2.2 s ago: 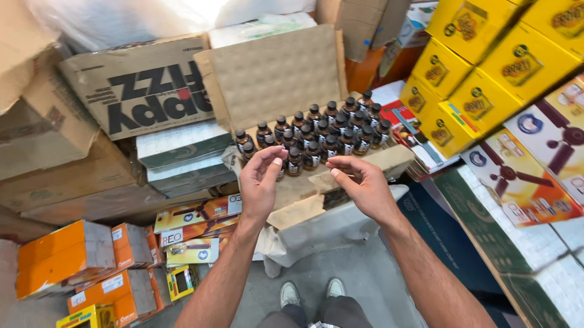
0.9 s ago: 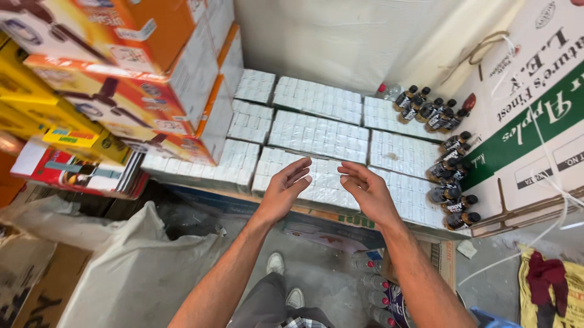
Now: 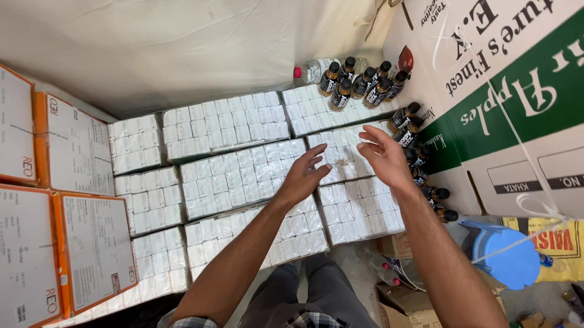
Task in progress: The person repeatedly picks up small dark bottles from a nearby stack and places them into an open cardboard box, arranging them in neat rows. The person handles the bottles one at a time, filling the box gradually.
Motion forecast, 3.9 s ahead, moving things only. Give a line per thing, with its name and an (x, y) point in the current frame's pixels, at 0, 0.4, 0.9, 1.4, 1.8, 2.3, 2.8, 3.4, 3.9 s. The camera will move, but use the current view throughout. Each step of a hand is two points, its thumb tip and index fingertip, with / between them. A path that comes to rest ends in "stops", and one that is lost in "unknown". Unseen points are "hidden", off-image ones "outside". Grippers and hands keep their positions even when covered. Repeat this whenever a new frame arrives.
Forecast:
small dark Appy Fizz bottle: (340, 95) (340, 95) (342, 103) (312, 140) (234, 234) outside outside outside outside
left hand: (330, 166)/(326, 144) (334, 109)/(331, 109) (333, 108)/(330, 105) (297, 156)/(303, 153) (226, 258)/(234, 246) outside outside outside outside
right hand: (359, 148)/(365, 127) (350, 97)/(361, 80) (342, 100)/(341, 90) (310, 115)/(319, 123) (211, 231)/(224, 232) outside outside outside outside

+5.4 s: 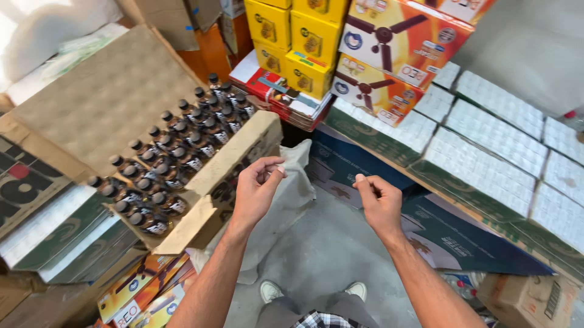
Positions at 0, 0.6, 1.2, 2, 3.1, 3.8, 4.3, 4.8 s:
small dark Appy Fizz bottle: outside outside outside outside outside (576, 121) (470, 122) (338, 147)
left hand: (281, 170)/(285, 161) (505, 180)/(505, 173) outside outside outside (570, 130)/(562, 126) (471, 136)/(463, 129) (339, 168)/(333, 157)
right hand: (360, 179)/(353, 191) outside outside outside outside outside (499, 127)/(492, 90) (362, 152)/(343, 110)

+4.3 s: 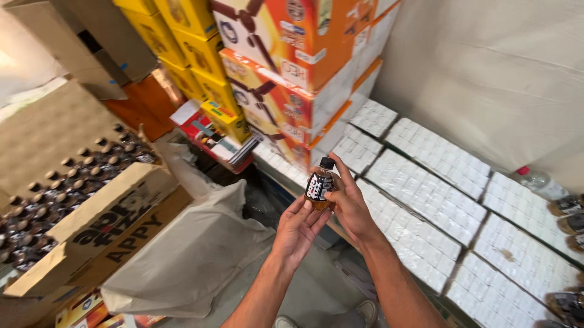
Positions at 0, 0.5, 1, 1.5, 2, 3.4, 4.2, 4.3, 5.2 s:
small dark Appy Fizz bottle: (319, 185) (168, 205) (70, 204) (16, 213) (40, 229) (50, 236) (55, 231) stops
open Appy Fizz cardboard box: (78, 205) (78, 205) (78, 205) (78, 205) (78, 205) (78, 205) (85, 195) (88, 194) (100, 192)
left hand: (310, 202)/(314, 192) (157, 228)/(163, 215) (48, 225)/(49, 213) (15, 229)/(0, 215) (1, 248)/outside outside (54, 239)/(61, 234) (56, 240)/(63, 240) (62, 240)/(71, 242)
right hand: (328, 195)/(332, 155) (160, 217)/(150, 174) (56, 202)/(45, 176) outside (12, 234)/(0, 227) (9, 227)/(16, 222) (66, 236)/(65, 234) (73, 233)/(72, 232) (141, 185)/(142, 182)

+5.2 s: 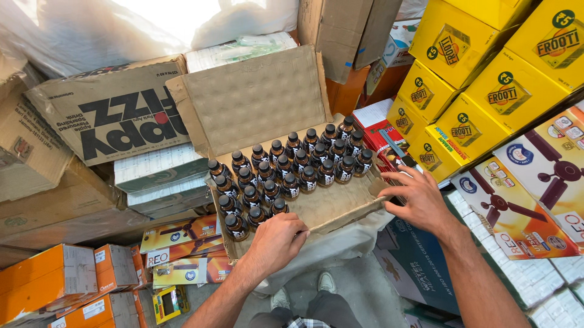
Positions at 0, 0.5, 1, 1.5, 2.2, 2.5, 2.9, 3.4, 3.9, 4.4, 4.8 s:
left hand: (305, 233)/(304, 234) (315, 230)/(311, 216) (391, 240)/(400, 226) outside outside outside outside outside outside outside outside
right hand: (384, 204)/(379, 198) (388, 207)/(378, 193) (405, 264)/(401, 251) outside outside outside outside outside outside outside outside

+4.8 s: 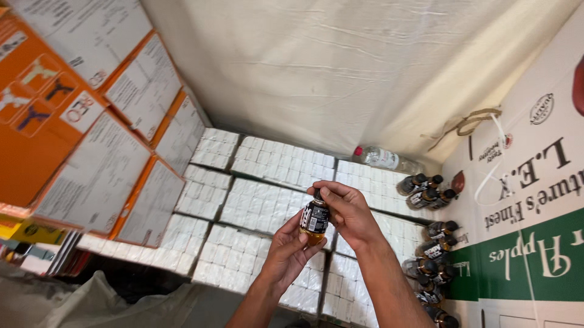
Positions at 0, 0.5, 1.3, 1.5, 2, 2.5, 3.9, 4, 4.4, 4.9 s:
small dark Appy Fizz bottle: (315, 217) (141, 290) outside outside outside outside hidden hidden hidden hidden
left hand: (306, 235)/(309, 209) outside/(126, 286) outside outside outside outside outside outside outside/(297, 326) outside
right hand: (322, 191)/(314, 186) (113, 279)/(105, 273) outside outside outside outside outside outside outside outside

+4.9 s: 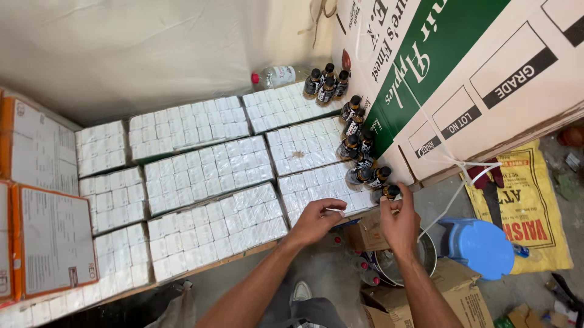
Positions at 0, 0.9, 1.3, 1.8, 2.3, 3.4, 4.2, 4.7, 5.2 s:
small dark Appy Fizz bottle: (386, 193) (301, 190) (201, 222) outside outside outside hidden hidden hidden
left hand: (341, 214)/(346, 204) (302, 203)/(299, 179) (191, 247)/(170, 220) outside outside outside outside outside (211, 298)/(210, 272)
right hand: (387, 199)/(399, 185) (301, 191)/(302, 178) (207, 242)/(194, 215) outside outside outside outside outside (292, 232)/(287, 221)

